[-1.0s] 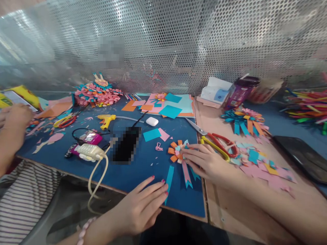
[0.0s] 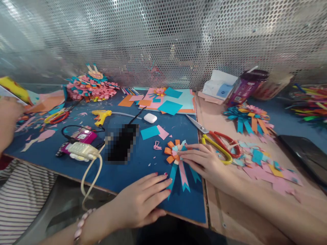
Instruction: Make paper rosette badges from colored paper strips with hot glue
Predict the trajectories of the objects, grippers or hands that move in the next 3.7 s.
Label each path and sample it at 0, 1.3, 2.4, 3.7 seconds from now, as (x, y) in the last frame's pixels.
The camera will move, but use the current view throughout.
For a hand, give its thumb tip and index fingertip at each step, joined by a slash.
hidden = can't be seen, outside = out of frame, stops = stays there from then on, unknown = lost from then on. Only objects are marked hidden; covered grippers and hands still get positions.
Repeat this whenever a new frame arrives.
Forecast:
teal notched paper strip: (172, 179) (172, 182) (171, 186) (172, 181)
left hand: (162, 210)/(170, 193) (163, 218)/(172, 191) (171, 205)/(176, 180) (174, 187)/(179, 159)
right hand: (187, 160)/(180, 157) (185, 167)/(178, 163) (185, 169)/(179, 164) (185, 172)/(180, 167)

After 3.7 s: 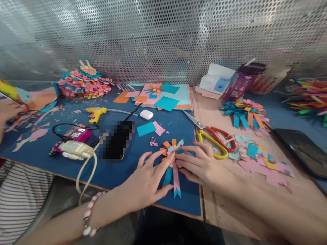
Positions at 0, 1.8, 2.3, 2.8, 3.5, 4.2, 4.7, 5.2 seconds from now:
orange and pastel paper rosette: (172, 151) (175, 156) (175, 156) (175, 156) (175, 159) (181, 133) (183, 124) (183, 124)
teal notched paper strip: (168, 177) (167, 189) (167, 189) (167, 189) (167, 189) (172, 154) (172, 137) (172, 137)
teal notched paper strip: (193, 173) (193, 173) (193, 173) (193, 173) (193, 173) (193, 173) (193, 173) (180, 177)
yellow hot glue gun: (96, 113) (96, 113) (96, 113) (96, 113) (96, 113) (96, 113) (100, 108) (103, 102)
right hand: (181, 168)/(176, 163) (199, 148)/(187, 142) (192, 149)/(187, 146) (192, 150)/(186, 147) (189, 150)/(185, 149) (193, 129)/(190, 128) (192, 152)/(184, 148) (183, 184)/(172, 170)

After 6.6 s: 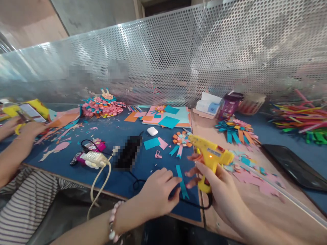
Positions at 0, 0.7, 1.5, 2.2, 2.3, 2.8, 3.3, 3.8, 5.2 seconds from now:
yellow hot glue gun: (209, 154) (206, 171) (205, 170) (205, 170) (205, 170) (205, 170) (205, 170) (206, 170) hidden
left hand: (177, 188)/(181, 182) (185, 202)/(183, 179) stops
right hand: (198, 160)/(194, 158) (199, 178)/(205, 193) (200, 179)/(206, 190) (200, 177)/(205, 188) (200, 178)/(203, 188) (200, 177)/(206, 189) (200, 180)/(206, 191) (200, 181)/(205, 191) unknown

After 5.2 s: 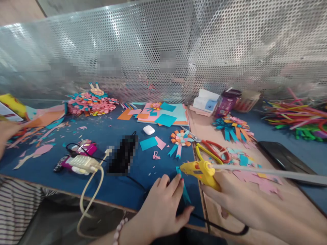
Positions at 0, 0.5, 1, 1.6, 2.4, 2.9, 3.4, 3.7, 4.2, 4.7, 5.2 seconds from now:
teal notched paper strip: (183, 187) (183, 191) (182, 188) (181, 188) (183, 188) (183, 188) (188, 180) (194, 168) (189, 156) (187, 152) (186, 154)
yellow hot glue gun: hidden hidden hidden (206, 162) (158, 107) (98, 118) (102, 127) stops
left hand: (189, 208)/(184, 181) (189, 204)/(184, 181) (191, 203)/(184, 183) (192, 203)/(186, 184) (168, 131)/(168, 131) (112, 115)/(111, 114) unknown

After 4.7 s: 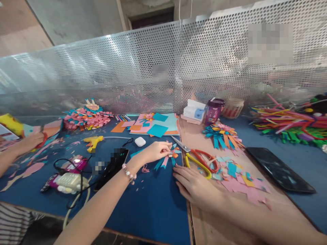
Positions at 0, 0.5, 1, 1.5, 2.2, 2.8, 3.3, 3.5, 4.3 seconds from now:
teal notched paper strip: (159, 165) (160, 168) (160, 169) (160, 169) (160, 171) (160, 173) (160, 174) (160, 174) (159, 176)
teal notched paper strip: (174, 163) (173, 165) (173, 165) (172, 165) (172, 165) (176, 173) stops
left hand: (171, 153)/(171, 156) (173, 156)/(173, 158) (172, 157)/(173, 157) (172, 157)/(172, 157) (172, 158)/(171, 158) (173, 162)/(173, 157) (172, 168)/(173, 156) (172, 169)/(173, 156) (171, 168)/(171, 163)
right hand: (178, 182)/(171, 175) (178, 182)/(171, 174) (178, 182)/(171, 172) (178, 181)/(171, 172) (177, 180)/(171, 171) (182, 176)/(175, 168) (185, 176)/(176, 169) stops

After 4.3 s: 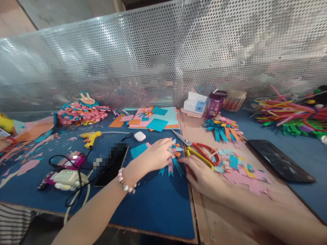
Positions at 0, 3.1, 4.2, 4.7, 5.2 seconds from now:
white earbud case: (139, 136) (146, 137) (144, 135) stops
left hand: (173, 162)/(173, 157) (145, 137)/(149, 134) (144, 133)/(151, 132) stops
right hand: (189, 169)/(178, 161) (196, 170)/(184, 162) (150, 136)/(147, 136) (151, 132)/(147, 133) (161, 125)/(154, 126)

